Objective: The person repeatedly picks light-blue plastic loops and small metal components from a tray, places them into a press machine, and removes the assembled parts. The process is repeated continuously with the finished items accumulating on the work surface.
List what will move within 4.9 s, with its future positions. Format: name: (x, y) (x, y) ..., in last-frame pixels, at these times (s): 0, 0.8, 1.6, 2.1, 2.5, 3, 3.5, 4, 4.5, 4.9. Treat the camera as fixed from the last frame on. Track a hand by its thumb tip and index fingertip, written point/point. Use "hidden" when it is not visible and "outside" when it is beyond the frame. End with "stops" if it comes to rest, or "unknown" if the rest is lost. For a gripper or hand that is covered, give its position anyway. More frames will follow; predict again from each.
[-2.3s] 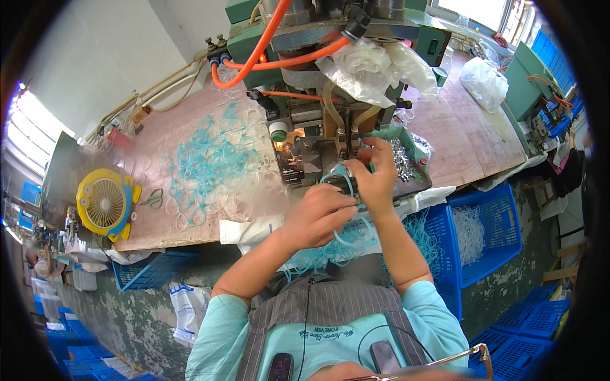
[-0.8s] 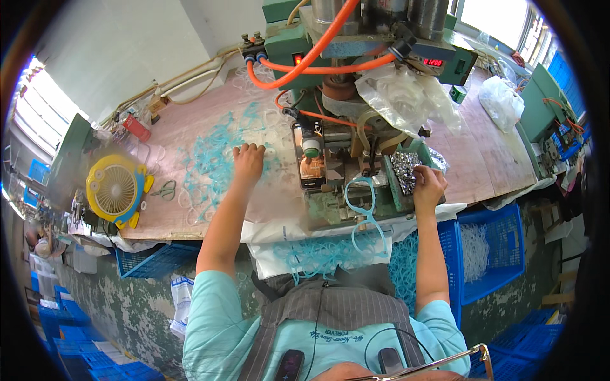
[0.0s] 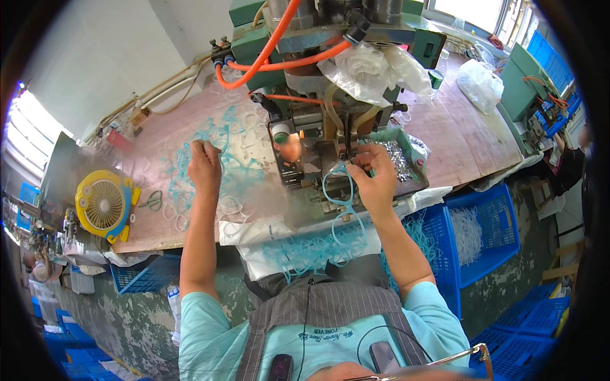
light-blue plastic eyeglass frame: (207, 145) (350, 202) (347, 205) (347, 205) (347, 205) hidden hidden hidden hidden hidden
light-blue plastic eyeglass frame: hidden hidden hidden (257, 169) (343, 197) (343, 200) (327, 182) (349, 203) (344, 206) (344, 206)
left hand: (210, 145)/(211, 149) (350, 220)/(354, 205) (240, 178)/(243, 175) (260, 168)/(259, 154) (344, 218)/(350, 199) (348, 229)/(355, 210) (327, 197)/(327, 184) (351, 222)/(355, 208) (237, 186)/(229, 176) (203, 195)/(211, 185)
right hand: (349, 168)/(359, 151) (385, 165)/(390, 154) (395, 160)/(394, 158) (389, 157)/(388, 152) (354, 168)/(366, 154) (344, 161)/(362, 138) (344, 162)/(362, 142) (387, 164)/(393, 153) (388, 160)/(393, 157) (396, 156)/(398, 154)

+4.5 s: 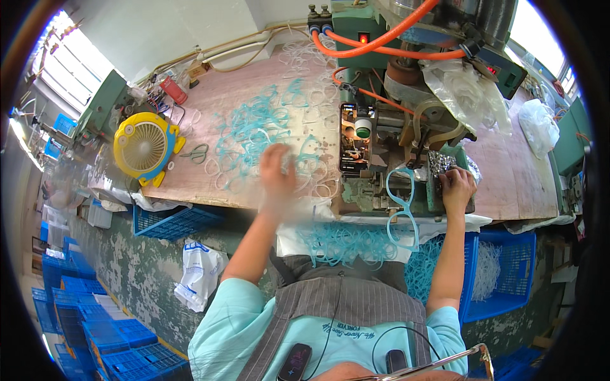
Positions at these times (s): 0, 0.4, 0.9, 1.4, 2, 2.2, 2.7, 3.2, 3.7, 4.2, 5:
light-blue plastic eyeglass frame: hidden (260, 141) (284, 121) (271, 127) (400, 203) (399, 206) (398, 206) (398, 206) (398, 206) hidden hidden
light-blue plastic eyeglass frame: hidden hidden hidden hidden hidden hidden hidden (293, 140) (343, 167) (391, 201) (401, 208)
left hand: (293, 159)/(288, 147) (252, 159)/(262, 152) (280, 118)/(280, 123) (277, 124)/(275, 134) (400, 221)/(411, 211) (398, 220)/(407, 211) (340, 154)/(338, 152) (296, 139)/(291, 142) (355, 171)/(356, 162) (398, 229)/(407, 212) (404, 229)/(414, 212)
right hand: (443, 174)/(448, 173) (452, 172)/(453, 170) (439, 168)/(440, 162) (410, 166)/(427, 154) (455, 169)/(462, 163) (454, 182)/(459, 176) (455, 174)/(456, 172) (454, 175)/(455, 172) (432, 169)/(434, 162) (409, 162)/(427, 149) (444, 175)/(447, 175)

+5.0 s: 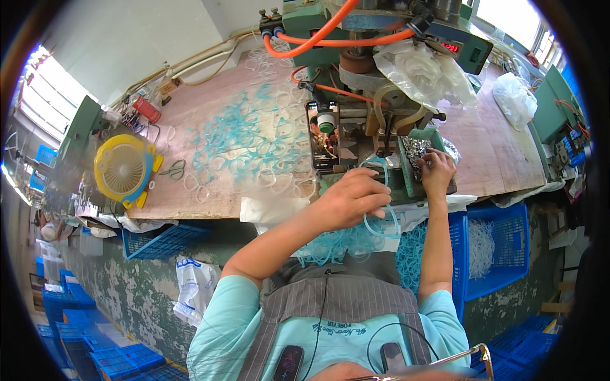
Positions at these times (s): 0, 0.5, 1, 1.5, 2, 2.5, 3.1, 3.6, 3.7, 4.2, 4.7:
light-blue plastic eyeglass frame: hidden hidden (241, 151) (268, 130) (359, 188) (379, 195) (377, 197) (377, 197) (377, 197) (377, 197) hidden
light-blue plastic eyeglass frame: hidden hidden hidden hidden hidden hidden hidden (277, 124) (281, 126) (374, 190) (376, 197)
left hand: (384, 218)/(391, 200) (257, 136)/(244, 137) (248, 155)/(245, 159) (266, 133)/(267, 126) (364, 204)/(368, 191) (381, 213)/(386, 197) (289, 128)/(287, 125) (281, 131)/(277, 133) (281, 133)/(278, 130) (376, 208)/(384, 192) (383, 220)/(391, 203)
right hand: (421, 160)/(424, 159) (429, 156)/(430, 154) (429, 158)/(428, 155) (387, 160)/(400, 147) (378, 153)/(396, 136) (418, 162)/(424, 158) (428, 155)/(430, 154) (430, 159)/(429, 155) (428, 157)/(427, 153) (393, 159)/(399, 149) (382, 154)/(394, 142)

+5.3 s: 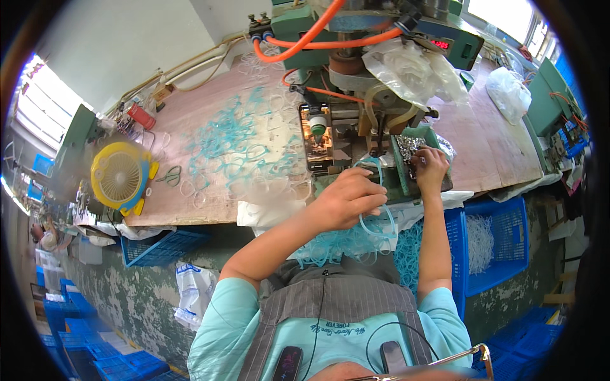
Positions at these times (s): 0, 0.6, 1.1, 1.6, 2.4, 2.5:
light-blue plastic eyeglass frame: hidden hidden (247, 159) (276, 133) (374, 194) (374, 194)
left hand: (377, 214)/(386, 200) (257, 153)/(247, 155) (251, 159)/(244, 158) (272, 136)/(269, 132) (378, 213)/(383, 197) (378, 213)/(383, 198)
right hand: (415, 156)/(417, 155) (426, 153)/(427, 149) (417, 153)/(417, 147) (380, 158)/(392, 144) (422, 158)/(427, 151) (420, 161)/(425, 153)

